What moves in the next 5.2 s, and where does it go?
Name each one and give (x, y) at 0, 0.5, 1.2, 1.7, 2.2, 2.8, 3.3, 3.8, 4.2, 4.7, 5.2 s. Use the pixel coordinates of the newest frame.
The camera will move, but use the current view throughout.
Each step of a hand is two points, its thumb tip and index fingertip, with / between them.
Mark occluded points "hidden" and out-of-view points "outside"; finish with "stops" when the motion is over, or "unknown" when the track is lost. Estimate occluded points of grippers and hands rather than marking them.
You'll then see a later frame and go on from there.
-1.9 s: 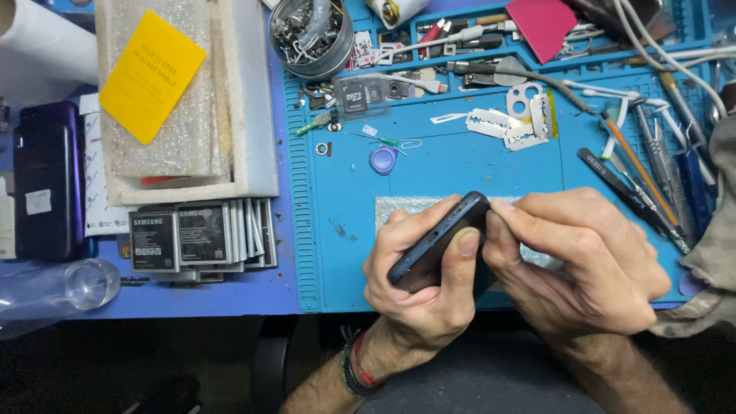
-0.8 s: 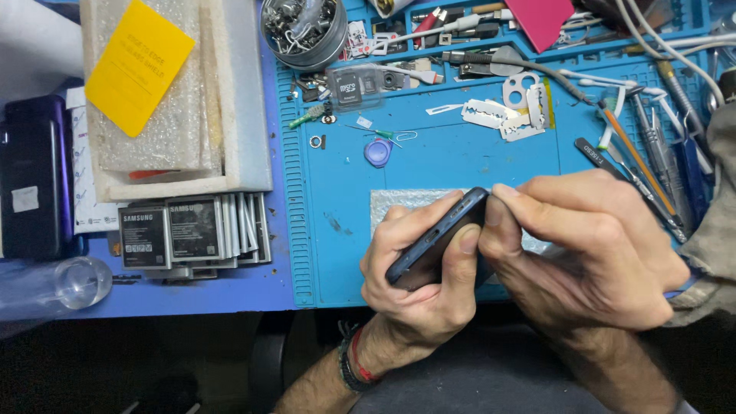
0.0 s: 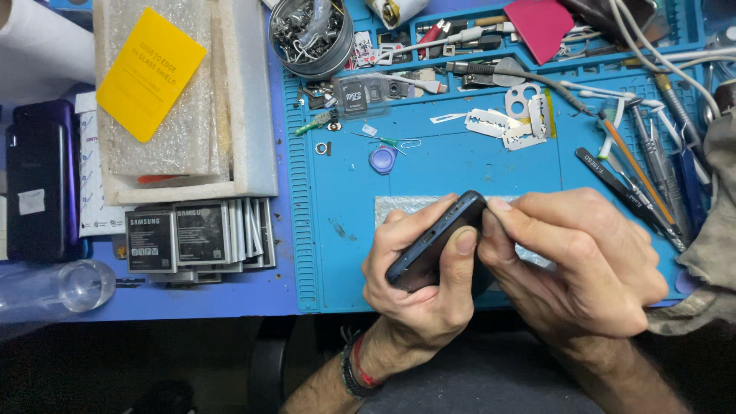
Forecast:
dark Motorola smartphone: (435, 247) (438, 247) (434, 247) (436, 247) (432, 247) (439, 250) (440, 249) (440, 252) (441, 237) (458, 278) (438, 279)
thin dark prying strip: hidden hidden hidden hidden hidden (535, 246) (559, 245) (580, 243) (595, 242) (561, 244) (603, 184)
left hand: (468, 234)/(444, 206) (471, 235)/(445, 206) (468, 236)/(442, 208) (468, 235)/(440, 208) (467, 235)/(438, 206) (469, 238)/(443, 211) (470, 240)/(441, 213) (473, 239)/(444, 211) (415, 191)/(412, 180) (449, 193)/(441, 213) (429, 177)/(418, 207)
right hand: (479, 218)/(503, 210) (486, 212)/(508, 209) (487, 214)/(508, 212) (494, 211)/(510, 214) (491, 208)/(505, 211) (497, 218)/(512, 224) (495, 215)/(513, 223) (496, 214)/(514, 217) (570, 218)/(576, 228) (492, 267)/(516, 232) (534, 167)/(561, 138)

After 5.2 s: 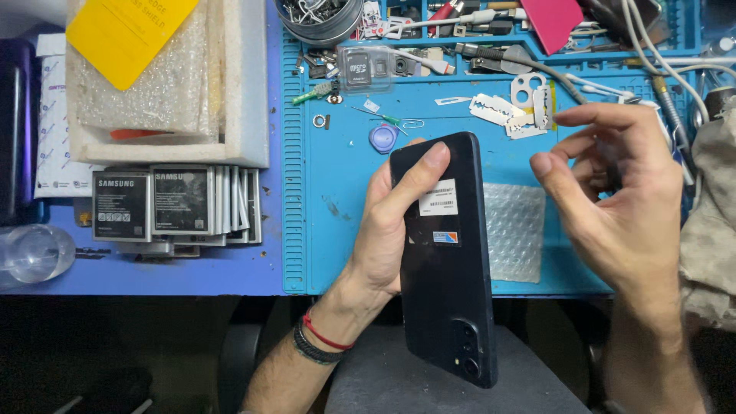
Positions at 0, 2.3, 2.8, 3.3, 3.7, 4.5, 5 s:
dark Motorola smartphone: (445, 258) (454, 248) (457, 246) (444, 251) (453, 245) (486, 223) (482, 214)
thin dark prying strip: (609, 173) hidden hidden hidden hidden (627, 217) (649, 214)
left hand: (443, 150)/(428, 182) (457, 163)/(437, 184) (457, 161)/(434, 183) (446, 155)/(444, 169) (457, 161)/(441, 179) (517, 209)/(504, 189) (513, 194)/(511, 167)

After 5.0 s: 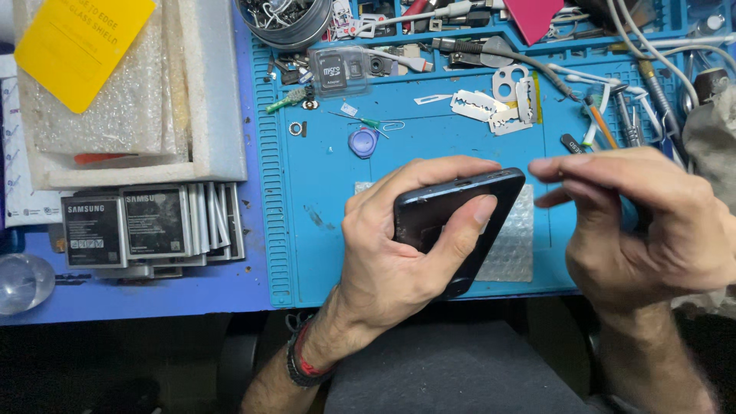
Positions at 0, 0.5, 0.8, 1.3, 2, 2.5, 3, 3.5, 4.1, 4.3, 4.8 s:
dark Motorola smartphone: (460, 225) (468, 221) (469, 222) (467, 223) (480, 237) (449, 270) (456, 304) (458, 269) (488, 278) (479, 314) (457, 314)
thin dark prying strip: (636, 214) hidden hidden hidden hidden (596, 207) (621, 198) (644, 190) (586, 250) (570, 283) (547, 273)
left hand: (491, 203)/(487, 174) (497, 203)/(495, 172) (500, 207)/(500, 176) (501, 210)/(499, 179) (510, 229)/(505, 192) (465, 194)/(469, 163) (476, 213)/(490, 185) (485, 209)/(488, 181) (501, 276)/(496, 217) (497, 347)/(512, 309) (455, 304)/(515, 330)
right hand: (586, 167)/(572, 168) (546, 192)/(552, 177) (557, 191)/(541, 183) (562, 220)/(526, 187) (587, 172)/(564, 151) (582, 200)/(582, 184) (601, 149)/(569, 140) (589, 175)/(576, 170) (527, 258)/(535, 243) (522, 291)/(530, 282) (532, 284)/(520, 233)

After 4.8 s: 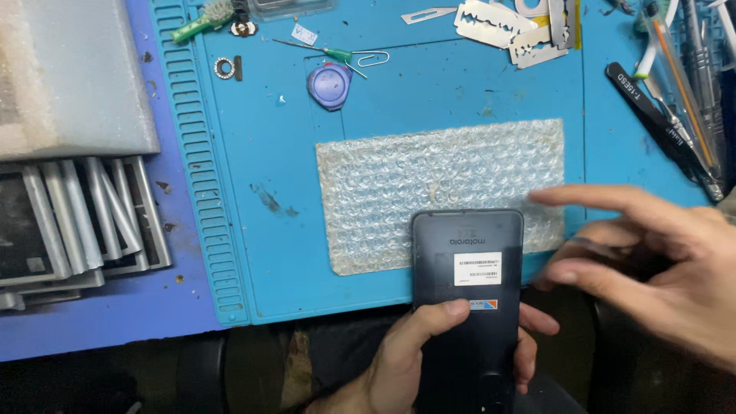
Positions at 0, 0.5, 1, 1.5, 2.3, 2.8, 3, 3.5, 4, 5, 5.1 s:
thin dark prying strip: (581, 253) (562, 240) (542, 227) hidden hidden hidden hidden (466, 219) hidden hidden hidden
left hand: (466, 303)/(542, 328) (462, 295)/(538, 330) (463, 293)/(537, 330) (468, 294)/(537, 331) (474, 296)/(530, 342) (471, 291)/(529, 329) (472, 292)/(534, 327) (473, 291)/(529, 325) (477, 289)/(535, 328) stops
right hand: (561, 267)/(543, 202) (560, 204)/(546, 168) (550, 214)/(522, 197) (528, 246)/(503, 206) (508, 254)/(485, 204) (491, 258)/(466, 204) (479, 245)/(449, 200) (482, 217)/(451, 198) (463, 248)/(425, 206) (446, 251)/(415, 207) (456, 247)/(424, 208)

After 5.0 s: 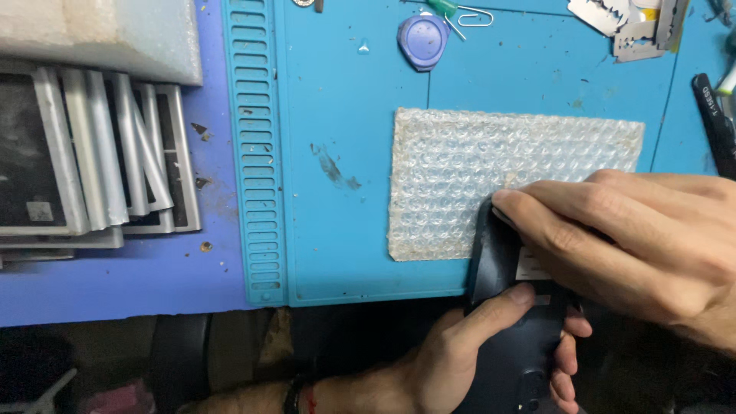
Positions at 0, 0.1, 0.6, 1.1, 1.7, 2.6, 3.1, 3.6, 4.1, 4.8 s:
dark Motorola smartphone: (517, 308) (517, 307) (516, 311) (519, 307) (515, 309) (517, 311) (532, 293) (538, 291) (537, 294) outside
thin dark prying strip: hidden hidden hidden hidden hidden hidden (660, 174) (700, 157) outside outside
left hand: (530, 284)/(586, 331) (530, 285)/(586, 331) (530, 287)/(585, 332) (534, 285)/(587, 331) (529, 284)/(584, 331) (533, 287)/(586, 332) (536, 306)/(571, 329) (537, 319)/(567, 324) (539, 334)/(567, 324) outside
right hand: (542, 252)/(507, 200) (554, 249)/(519, 202) (550, 234)/(518, 202) (548, 239)/(521, 201) (533, 249)/(503, 203) (559, 251)/(526, 206) (640, 168)/(630, 159) (655, 154)/(682, 149) unknown

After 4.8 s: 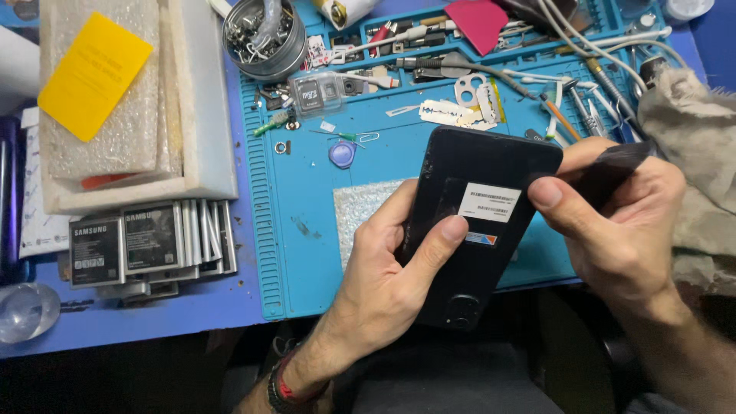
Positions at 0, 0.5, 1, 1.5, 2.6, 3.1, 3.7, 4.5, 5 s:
dark Motorola smartphone: (474, 225) (459, 233) (428, 220) (431, 221) (372, 294) stops
thin dark prying strip: (609, 173) (603, 160) (569, 202) (551, 223) (521, 191) stops
beige cloth rag: (696, 155) (696, 155) (696, 155) (696, 155) (721, 247) hidden outside outside outside
clear plastic spray bottle: (21, 314) (21, 314) (21, 314) (21, 314) (21, 314) (21, 314) (21, 314) (21, 314) (207, 264)
left hand: (461, 222)/(471, 187) (453, 224)/(463, 184) (444, 216)/(430, 182) (438, 216)/(434, 187) (513, 371)/(516, 296) outside (290, 358)/(271, 284) (315, 404)/(309, 406) outside/(239, 410)
right hand: (541, 181)/(550, 185) (537, 171)/(536, 169) (519, 218)/(521, 207) (511, 242)/(512, 229) (720, 215)/(723, 200) (491, 384)/(423, 257) (417, 328)/(419, 284) unknown

